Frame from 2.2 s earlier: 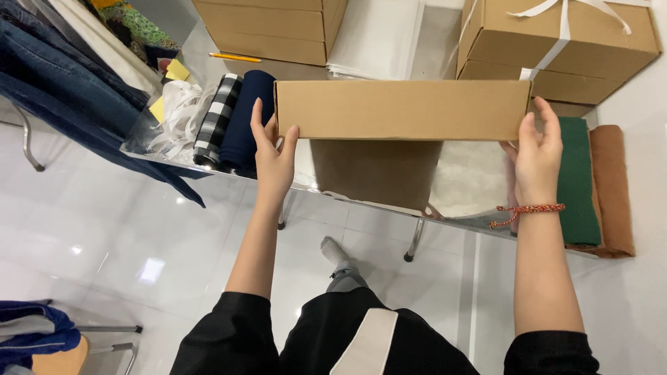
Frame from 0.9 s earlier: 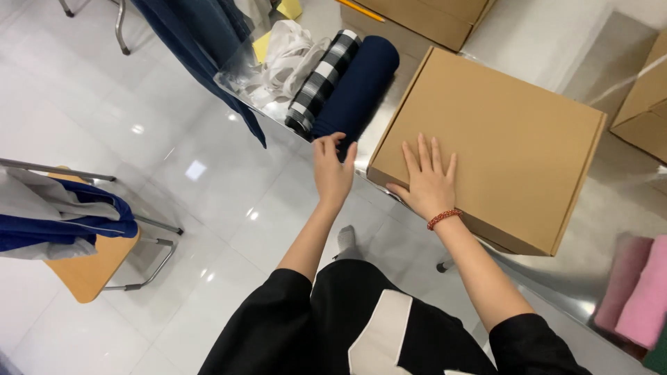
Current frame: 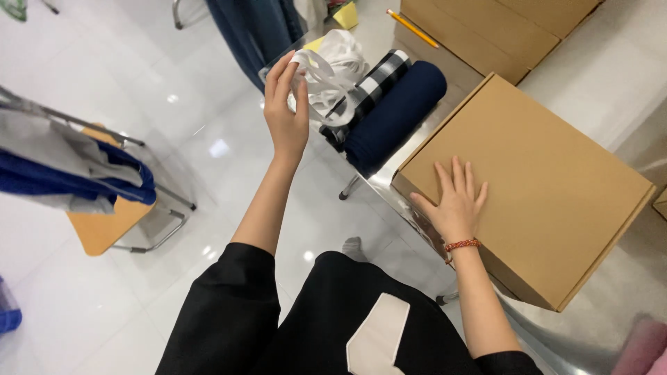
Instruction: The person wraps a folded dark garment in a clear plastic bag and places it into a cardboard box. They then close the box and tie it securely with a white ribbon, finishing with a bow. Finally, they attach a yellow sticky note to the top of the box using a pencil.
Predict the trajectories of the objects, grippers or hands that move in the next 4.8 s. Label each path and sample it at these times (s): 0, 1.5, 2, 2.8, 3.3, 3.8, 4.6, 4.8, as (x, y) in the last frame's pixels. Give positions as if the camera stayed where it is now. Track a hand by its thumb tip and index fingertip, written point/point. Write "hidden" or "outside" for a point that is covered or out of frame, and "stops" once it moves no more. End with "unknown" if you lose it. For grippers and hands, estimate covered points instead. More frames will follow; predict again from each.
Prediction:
long white ribbon: (318, 85) (303, 347) (316, 354) (351, 319) (385, 300) (363, 288) (333, 300) (336, 302)
left hand: (300, 81)/(298, 60) (284, 336)/(290, 338) (291, 345)/(295, 348) (338, 340)/(343, 320) (334, 349)/(318, 361) (285, 332)/(292, 333) (236, 313)/(236, 308) (241, 321)/(239, 316)
right hand: (410, 194)/(436, 164) (347, 329)/(345, 330) (337, 336)/(339, 340) (400, 319)/(402, 318) (448, 247)/(448, 251) (443, 248)/(440, 246) (440, 299)/(440, 286) (441, 285)/(446, 273)

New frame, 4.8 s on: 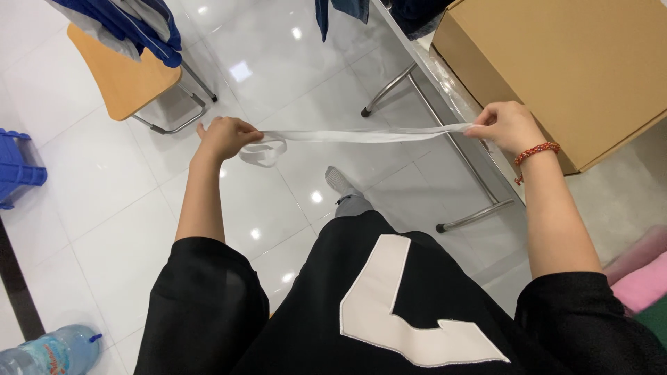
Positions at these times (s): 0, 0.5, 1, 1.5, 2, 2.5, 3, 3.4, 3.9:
long white ribbon: (356, 136) (344, 126) (368, 124) (357, 144) (362, 114) (382, 107) (378, 101) (346, 111) (319, 97)
left hand: (263, 136)/(260, 136) (348, 98)/(345, 115) (373, 95)/(369, 120) (343, 94)/(335, 116) (345, 135)/(348, 130) (306, 133)/(297, 149) (311, 113)/(309, 131) (353, 81)/(369, 85) (287, 32)/(302, 38)
right hand: (466, 137)/(473, 129) (411, 112)/(410, 119) (394, 107)/(381, 104) (390, 112)/(360, 135) (399, 96)/(404, 113) (482, 71)/(484, 93) (465, 83)/(458, 92) (394, 119)/(375, 131) (359, 181)/(355, 176)

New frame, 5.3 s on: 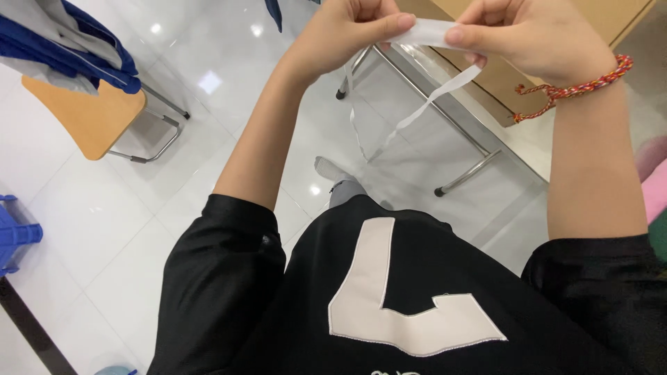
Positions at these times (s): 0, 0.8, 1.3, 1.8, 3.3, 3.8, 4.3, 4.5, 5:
brown cardboard box: (563, 26) (563, 26) (563, 26) (563, 26) outside outside outside stops
long white ribbon: (429, 32) (481, 36) (500, 1) outside (612, 99) (629, 71) (575, 11) (553, 10) (553, 11)
left hand: (411, 21)/(398, 40) outside outside outside outside outside outside/(509, 1) outside/(550, 7) (562, 21)/(558, 19)
right hand: (447, 34)/(460, 54) (566, 86)/(564, 102) (601, 85)/(593, 100) (636, 65)/(628, 76) outside outside (604, 3)/(591, 3) (567, 10)/(559, 21) outside/(560, 6)

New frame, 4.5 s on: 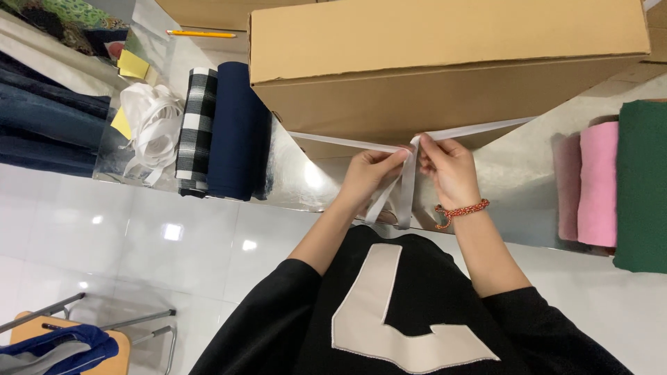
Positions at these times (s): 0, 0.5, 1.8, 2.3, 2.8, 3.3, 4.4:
long white ribbon: (413, 148) (413, 152) (388, 158) (404, 153) (420, 139) (406, 133) (422, 142)
left hand: (412, 154)/(410, 151) (426, 158)/(421, 152) (370, 158)/(385, 153) (365, 171)/(382, 174) (369, 142)/(411, 142) unknown
right hand: (422, 137)/(422, 143) (415, 138)/(416, 144) (413, 176)/(412, 161) (419, 152)/(421, 162) (404, 140)/(406, 154) (410, 141)/(423, 155) (429, 146)/(423, 163)

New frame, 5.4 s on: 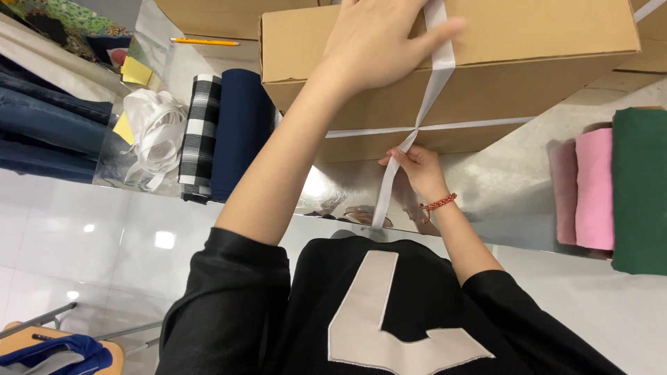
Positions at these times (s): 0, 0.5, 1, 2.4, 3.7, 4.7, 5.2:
brown cardboard box: (438, 77) (438, 81) (424, 87) (422, 126) stops
left hand: (453, 32)/(426, 15) (458, 101)/(440, 9) unknown
right hand: (392, 150)/(387, 158) (391, 162)/(385, 168) (425, 146)/(415, 153) (448, 119)/(437, 113) (432, 42)/(432, 39) (462, 26)/(446, 32) (448, 65)/(439, 52)

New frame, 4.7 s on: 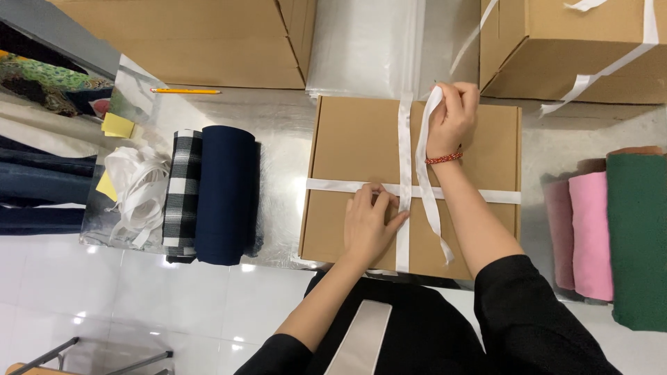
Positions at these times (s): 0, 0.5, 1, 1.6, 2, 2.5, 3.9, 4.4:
long white ribbon: (413, 187) (415, 189) (424, 197) (417, 191) (416, 194) (411, 192) (411, 188) (407, 188)
left hand: (406, 215)/(392, 208) (408, 215)/(400, 202) (413, 216)/(403, 201) (411, 214)/(397, 193) (412, 204)/(399, 187) (406, 199)/(395, 190) (406, 193)/(396, 184) (401, 169)/(392, 180)
right hand: (449, 89)/(433, 92) (436, 132)/(427, 117) (432, 266)/(443, 244) (412, 282)/(410, 288) (456, 259)/(446, 246) (395, 108)/(411, 108) (424, 110)/(415, 99) (426, 102)/(417, 103)

